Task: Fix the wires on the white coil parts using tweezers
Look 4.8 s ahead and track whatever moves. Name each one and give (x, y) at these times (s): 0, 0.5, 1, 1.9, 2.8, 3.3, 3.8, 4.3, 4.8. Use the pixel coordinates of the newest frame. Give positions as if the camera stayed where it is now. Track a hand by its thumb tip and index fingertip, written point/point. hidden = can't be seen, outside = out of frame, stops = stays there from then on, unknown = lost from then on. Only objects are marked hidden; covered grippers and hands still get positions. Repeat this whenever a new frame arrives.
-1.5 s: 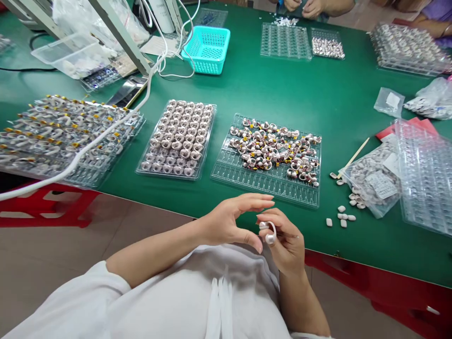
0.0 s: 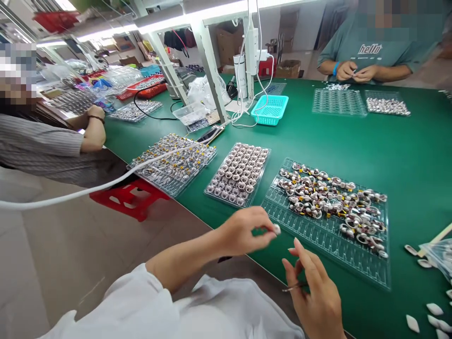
white coil part: (276, 229) (233, 182) stops
white coil part with wires and yellow tape: hidden hidden (295, 194) (313, 269) (310, 265) (311, 260) (322, 270) (316, 276) (314, 274)
metal tweezers: (294, 287) (307, 289) (310, 295) (335, 290) (329, 296) (332, 302) (340, 300) (338, 310) (341, 302)
left hand: (272, 233)/(273, 233) (230, 185)/(234, 187) (290, 202)/(295, 200) (316, 265)/(309, 266) (313, 268)/(315, 262) (316, 260)/(312, 252) (318, 279)/(320, 263) (318, 287)/(317, 276) (314, 275)/(308, 267)
right hand: (291, 265)/(296, 242) (301, 270)/(298, 255) (304, 274)/(298, 260) (323, 287)/(323, 274) (307, 278)/(313, 272) (310, 284)/(318, 274) (324, 282)/(322, 274) (320, 287)/(319, 272) (319, 283)/(317, 271)

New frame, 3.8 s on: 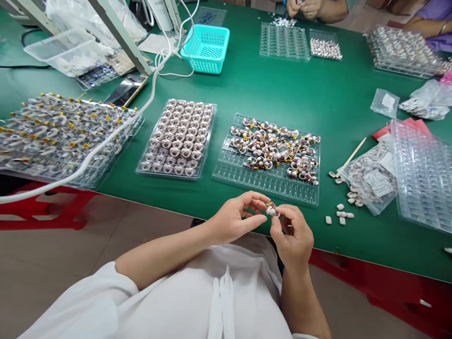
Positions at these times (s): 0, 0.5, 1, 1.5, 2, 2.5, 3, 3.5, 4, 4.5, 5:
white coil part with wires and yellow tape: (272, 210) (267, 217) (265, 215) (264, 216) (264, 215) (263, 214) (263, 217) (262, 216) (264, 209) (267, 209) (268, 214)
metal tweezers: (285, 226) (283, 235) (285, 228) (287, 219) (279, 212) (283, 218) (285, 217) (279, 225) (277, 228) (279, 228) (282, 225)
left hand: (268, 218)/(270, 205) (268, 224)/(268, 216) (265, 216)/(261, 212) (265, 209)/(266, 208) (266, 212)/(263, 207) (266, 216)/(265, 209) (260, 210)/(265, 208) (258, 211)/(273, 208) (261, 208)/(268, 203) (264, 212)/(269, 205) (268, 218)/(271, 211)

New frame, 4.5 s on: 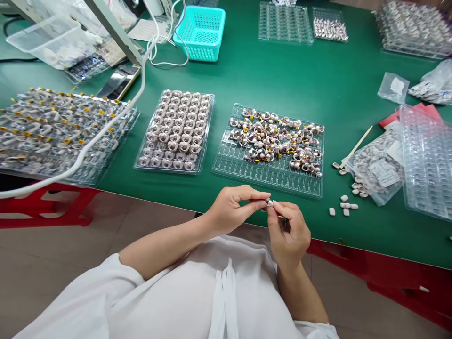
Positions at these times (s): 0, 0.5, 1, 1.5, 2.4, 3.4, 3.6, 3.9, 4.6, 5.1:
white coil part with wires and yellow tape: (269, 202) (271, 207) (270, 205) (268, 205) (261, 226) (264, 216) (263, 224) (262, 215) (261, 209) (259, 199)
metal tweezers: (282, 220) (285, 218) (285, 218) (284, 217) (281, 228) (278, 224) (270, 233) (284, 212) (284, 211) (277, 214)
left hand: (266, 205)/(272, 198) (271, 211)/(273, 204) (269, 208)/(271, 203) (266, 209)/(271, 203) (264, 230)/(265, 216) (265, 216)/(260, 212) (265, 226)/(264, 219) (270, 221)/(268, 215) (264, 214)/(267, 206) (264, 200)/(263, 195)
right hand: (271, 212)/(272, 207) (272, 212)/(271, 208) (271, 212)/(271, 205) (270, 212)/(268, 206) (265, 225)/(257, 223) (275, 216)/(264, 209) (272, 219)/(256, 217) (276, 210)/(266, 205) (270, 212)/(268, 217) (267, 210)/(267, 206)

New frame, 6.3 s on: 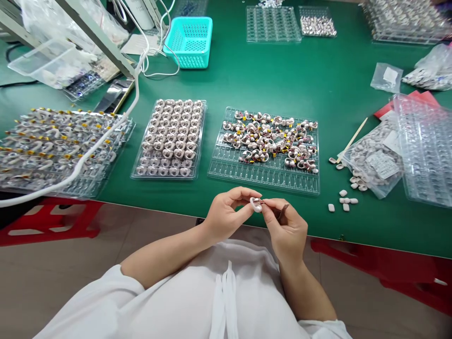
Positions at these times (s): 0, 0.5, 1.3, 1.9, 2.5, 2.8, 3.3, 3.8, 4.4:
white coil part with wires and yellow tape: (256, 204) (256, 207) (254, 208) (253, 209) (254, 213) (257, 215) (258, 209) (262, 204) (261, 204)
metal tweezers: (280, 213) (275, 211) (274, 214) (274, 215) (273, 213) (274, 212) (276, 202) stops
left hand: (260, 204)/(260, 200) (253, 206)/(263, 204) (263, 209)/(261, 205) (263, 210)/(259, 206) (260, 216)/(258, 211) (264, 219)/(262, 213) (265, 208)/(264, 204) (265, 204)/(269, 200) (258, 209)/(261, 203)
right hand: (264, 208)/(263, 204) (266, 209)/(261, 209) (263, 214)/(260, 210) (262, 213)/(258, 211) (263, 217)/(259, 218) (265, 218)/(263, 220) (261, 208)/(263, 211) (265, 203)/(265, 205) (263, 203)/(264, 205)

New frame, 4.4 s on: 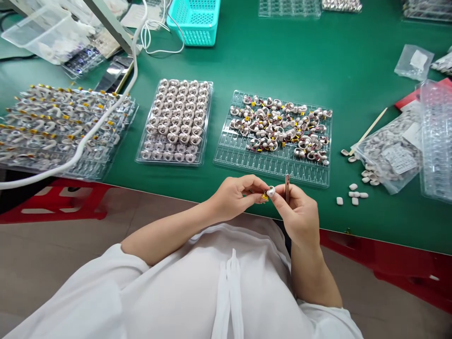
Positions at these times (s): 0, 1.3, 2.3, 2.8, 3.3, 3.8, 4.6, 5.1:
metal tweezers: (287, 190) (282, 209) (267, 223) (315, 205) (285, 202) (288, 196) (290, 197) (288, 193)
left hand: (266, 198)/(268, 192) (267, 199)/(264, 193) (266, 200)/(265, 199) (265, 196)/(264, 191) (264, 196)/(267, 196) (268, 195)/(272, 189) (268, 200)/(277, 198) (271, 199)/(277, 193)
right hand: (271, 193)/(271, 195) (272, 204)/(265, 205) (271, 212)/(263, 204) (298, 201)/(294, 191) (278, 207)/(271, 197) (267, 197)/(270, 196) (268, 199)/(275, 200) (270, 197)/(274, 199)

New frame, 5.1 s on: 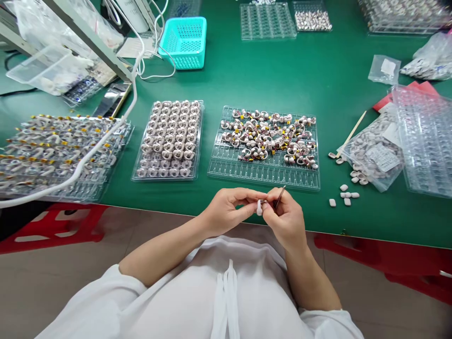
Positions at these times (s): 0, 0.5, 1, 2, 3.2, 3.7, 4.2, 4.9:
white coil part with wires and yellow tape: (260, 207) (255, 196) (257, 201) (259, 202) (259, 204) (257, 209) (260, 210) (255, 203)
metal tweezers: (279, 199) (281, 203) (276, 201) (281, 203) (279, 210) (277, 213) (280, 210) (270, 224)
left hand: (263, 206)/(268, 200) (259, 195)/(260, 190) (256, 201)/(261, 197) (254, 202)/(262, 197) (257, 203)/(265, 197) (258, 206)/(262, 203) (263, 210)/(262, 206) (261, 203)/(260, 201)

